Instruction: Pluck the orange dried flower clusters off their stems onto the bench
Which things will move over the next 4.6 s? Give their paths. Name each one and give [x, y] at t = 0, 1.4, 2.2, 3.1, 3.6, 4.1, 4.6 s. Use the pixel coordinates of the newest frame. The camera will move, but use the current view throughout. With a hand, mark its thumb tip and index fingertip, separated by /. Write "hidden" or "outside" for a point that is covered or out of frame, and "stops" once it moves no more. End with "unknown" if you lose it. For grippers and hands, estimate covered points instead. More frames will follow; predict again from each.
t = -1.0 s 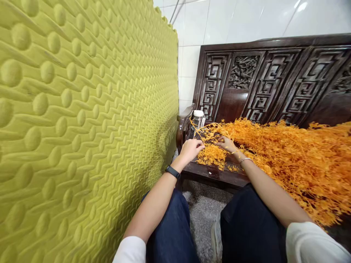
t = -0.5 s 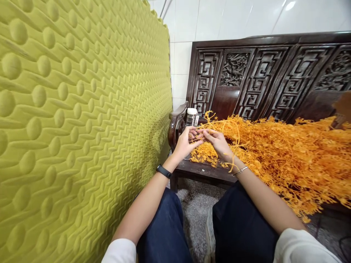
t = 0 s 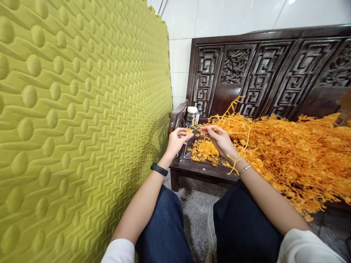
nearly bare orange flower stem: [230, 123] [218, 120] [253, 122] [232, 141] [223, 152] [207, 155] [177, 159]
left hand: [193, 135]/[187, 131] [206, 132]/[204, 137] [196, 146]/[199, 143] [199, 145]/[192, 149] [214, 136]/[200, 118] [211, 142]/[212, 141] [167, 146]/[173, 148]
right hand: [208, 128]/[204, 130] [206, 128]/[208, 128] [233, 124]/[234, 125] [214, 138]/[222, 142] [216, 152]/[228, 156] [214, 174]/[224, 174] [210, 137]/[211, 148]

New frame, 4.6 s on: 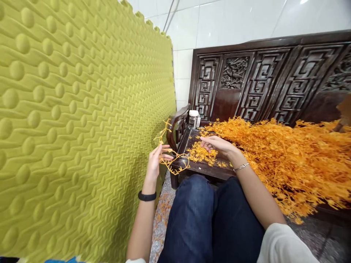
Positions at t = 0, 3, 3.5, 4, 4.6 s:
right hand: [200, 138]/[202, 147] [249, 122]/[249, 123] [243, 130]/[243, 130] [252, 118]/[253, 120] [279, 133]/[285, 128]

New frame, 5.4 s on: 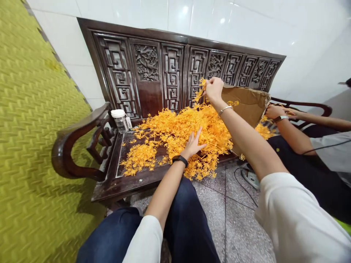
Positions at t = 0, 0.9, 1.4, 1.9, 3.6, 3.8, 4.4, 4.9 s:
orange stem with flower clusters: hidden [220, 79] [213, 76] [205, 72] outside [117, 219] [81, 206] [77, 205]
left hand: [208, 144]/[201, 127] [204, 150]/[202, 135] [203, 159]/[199, 148] [193, 145]/[193, 144] unknown

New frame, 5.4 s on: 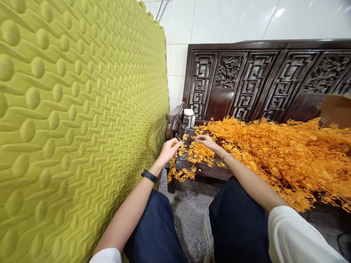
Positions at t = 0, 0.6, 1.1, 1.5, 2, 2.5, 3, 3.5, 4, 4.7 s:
orange stem with flower clusters: [179, 159] [176, 164] [176, 166] [170, 163] [176, 162] [178, 165] [181, 162] [185, 163] [185, 161] [184, 158]
left hand: [182, 142]/[178, 148] [190, 143]/[188, 151] [188, 142]/[188, 150] [176, 138]/[179, 141] [188, 142]/[188, 148] [189, 140]/[188, 146] [187, 138]/[186, 142] [192, 137]/[192, 141] unknown
right hand: [195, 140]/[195, 140] [190, 134]/[193, 138] unknown

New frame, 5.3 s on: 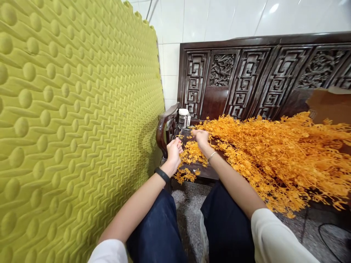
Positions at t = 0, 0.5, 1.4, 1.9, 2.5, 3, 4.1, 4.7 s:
orange stem with flower clusters: [183, 162] [177, 160] [176, 162] [172, 159] [179, 162] [182, 154] [183, 160] [182, 158]
left hand: [180, 134]/[180, 142] [179, 140]/[181, 135] [188, 140]/[188, 145] [176, 133]/[177, 138] [186, 141]/[186, 144] [173, 130]/[174, 135] [190, 139]/[187, 146] [180, 132]/[182, 139]
right hand: [191, 130]/[192, 134] [197, 139]/[197, 136] [185, 141]/[189, 141] [208, 132]/[213, 131] [185, 150]/[184, 151] [185, 140]/[186, 144] [190, 129]/[189, 136] [205, 133]/[209, 137]

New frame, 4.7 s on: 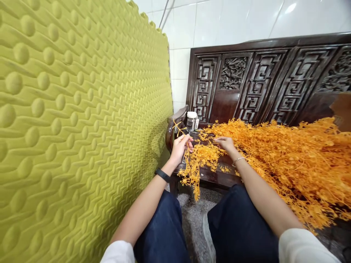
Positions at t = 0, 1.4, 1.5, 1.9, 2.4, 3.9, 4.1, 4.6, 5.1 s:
orange stem with flower clusters: [191, 161] [194, 163] [194, 166] [190, 159] [185, 166] [193, 142] [195, 145] [191, 148] [184, 149]
left hand: [190, 134]/[192, 141] [201, 152]/[195, 150] [201, 151]/[196, 152] [199, 145]/[191, 149] [197, 152]/[195, 152] [187, 136]/[185, 134] [182, 132]/[185, 146] [197, 144]/[196, 146] [199, 144]/[194, 148]
right hand: [214, 137]/[218, 140] [191, 144]/[195, 146] [191, 144]/[196, 145] [191, 136]/[196, 140] [207, 139]/[212, 139] [218, 125]/[218, 129] [213, 131]/[213, 132] [200, 143]/[202, 143] [215, 132]/[219, 133]

